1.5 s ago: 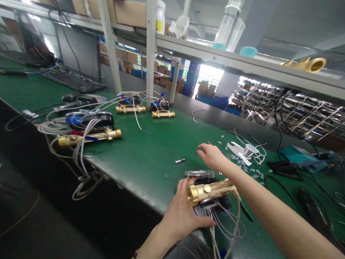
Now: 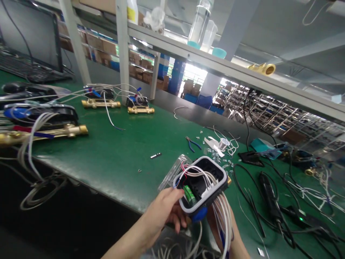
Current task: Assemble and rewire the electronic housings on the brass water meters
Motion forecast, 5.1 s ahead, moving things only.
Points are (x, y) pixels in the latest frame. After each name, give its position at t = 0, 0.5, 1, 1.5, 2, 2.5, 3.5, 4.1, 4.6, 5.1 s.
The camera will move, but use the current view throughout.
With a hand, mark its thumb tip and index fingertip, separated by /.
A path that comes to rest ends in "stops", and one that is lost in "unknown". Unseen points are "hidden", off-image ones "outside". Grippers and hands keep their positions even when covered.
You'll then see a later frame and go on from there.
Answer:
brass water meter with black housing, clear lid and cables: (202, 187) (191, 187) (199, 187) (203, 187) (206, 187) (202, 191) (204, 198) (204, 198) (205, 200) (204, 195)
left hand: (188, 188)/(187, 202) (179, 183)/(179, 187) (206, 219)/(210, 172) (207, 207)/(214, 172) (207, 204)/(214, 170) (210, 203)/(216, 172) (199, 193)/(222, 187) (201, 192)/(221, 186) (201, 199)/(222, 188) (210, 216)/(220, 183)
right hand: (209, 196)/(205, 199) (207, 177)/(204, 173) (220, 175)/(209, 179) (227, 184)/(219, 199) (225, 181)/(215, 185) (224, 197)/(217, 220) (192, 219)/(186, 222) (195, 219)/(187, 219) (203, 225)/(192, 238) (239, 195)/(234, 220)

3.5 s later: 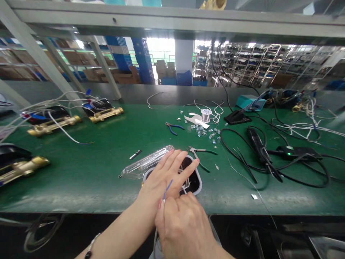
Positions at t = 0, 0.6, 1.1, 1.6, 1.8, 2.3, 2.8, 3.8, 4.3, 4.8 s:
brass water meter with black housing, clear lid and cables: (181, 178) (180, 179) (180, 180) (180, 176) (179, 175) (181, 174) (183, 173) (179, 172) (188, 180) (190, 181)
left hand: (178, 175)/(199, 160) (179, 173)/(198, 159) (182, 179)/(199, 161) (193, 191)/(196, 157) (196, 186)/(196, 154) (194, 186)/(197, 154) (196, 186)/(197, 156) (193, 180)/(198, 154) (195, 185)/(203, 159) (196, 187)/(204, 163)
right hand: (165, 206)/(163, 210) (166, 205)/(164, 207) (170, 210)/(168, 224) (208, 163)/(210, 188) (212, 170)/(208, 191) (190, 219)/(189, 235) (205, 187)/(197, 185) (207, 169)/(199, 191) (182, 200)/(171, 211) (174, 209)/(166, 217)

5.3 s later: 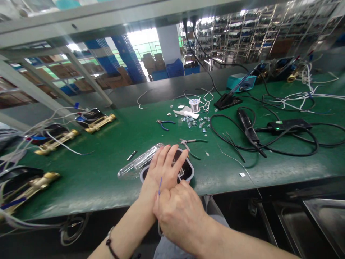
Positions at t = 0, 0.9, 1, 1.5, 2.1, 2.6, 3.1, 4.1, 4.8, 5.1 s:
brass water meter with black housing, clear lid and cables: (174, 170) (165, 169) (167, 167) (171, 167) (176, 169) (179, 163) (172, 154) (163, 148) (161, 146) (160, 146)
left hand: (182, 174)/(186, 151) (184, 169)/(184, 149) (186, 170)/(185, 149) (186, 167)/(184, 148) (191, 174)/(190, 154) (192, 171)/(191, 151) (182, 165)/(183, 138) (169, 141)/(167, 135) (168, 141)/(166, 132) (163, 131)/(164, 137)
right hand: (160, 198)/(161, 204) (185, 163)/(184, 183) (182, 170)/(184, 192) (168, 183)/(163, 194) (181, 191)/(175, 207) (202, 167)/(198, 185) (199, 162)/(194, 170) (167, 152)/(162, 160) (163, 149)/(165, 158) (167, 151)/(169, 159)

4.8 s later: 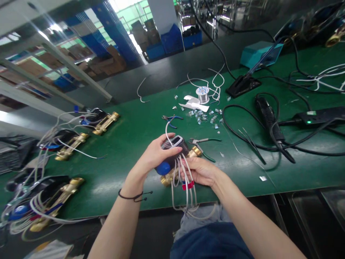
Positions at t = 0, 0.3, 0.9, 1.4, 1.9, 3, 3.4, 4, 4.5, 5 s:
brass water meter with black housing, clear lid and cables: (174, 155) (173, 155) (172, 156) (172, 155) (173, 171) (176, 171) (175, 174) (181, 174) stops
left hand: (181, 149)/(176, 135) (174, 139)/(175, 143) (163, 142)/(159, 133) (174, 154)/(169, 156) (190, 182)/(187, 186) (191, 185)/(186, 189) (182, 190)/(187, 193) (190, 190)/(197, 184) (192, 188)/(197, 185) (195, 187)/(193, 186)
right hand: (178, 162)/(180, 167) (180, 158)/(184, 167) (184, 161)/(182, 167) (195, 156)/(193, 157) (183, 161)/(180, 161) (199, 179)/(192, 186) (179, 203)/(179, 215) (179, 220)/(183, 229) (181, 215)/(187, 228) (205, 176)/(191, 180)

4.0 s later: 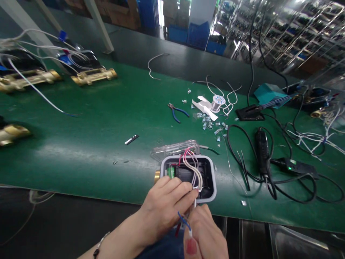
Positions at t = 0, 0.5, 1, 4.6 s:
brass water meter with black housing, clear lid and cables: (188, 178) (190, 176) (188, 176) outside
left hand: (193, 200)/(198, 195) (196, 199)/(197, 195) (197, 198)/(192, 194) outside
right hand: (190, 240)/(181, 247) (198, 235)/(188, 248) (218, 191)/(203, 190) outside

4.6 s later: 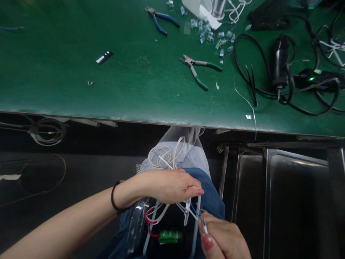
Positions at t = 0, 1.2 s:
brass water meter with black housing, clear lid and cables: (171, 224) (163, 228)
left hand: (204, 193)/(195, 205) (195, 190)/(185, 203)
right hand: (202, 229)/(215, 252) (185, 218)/(178, 226)

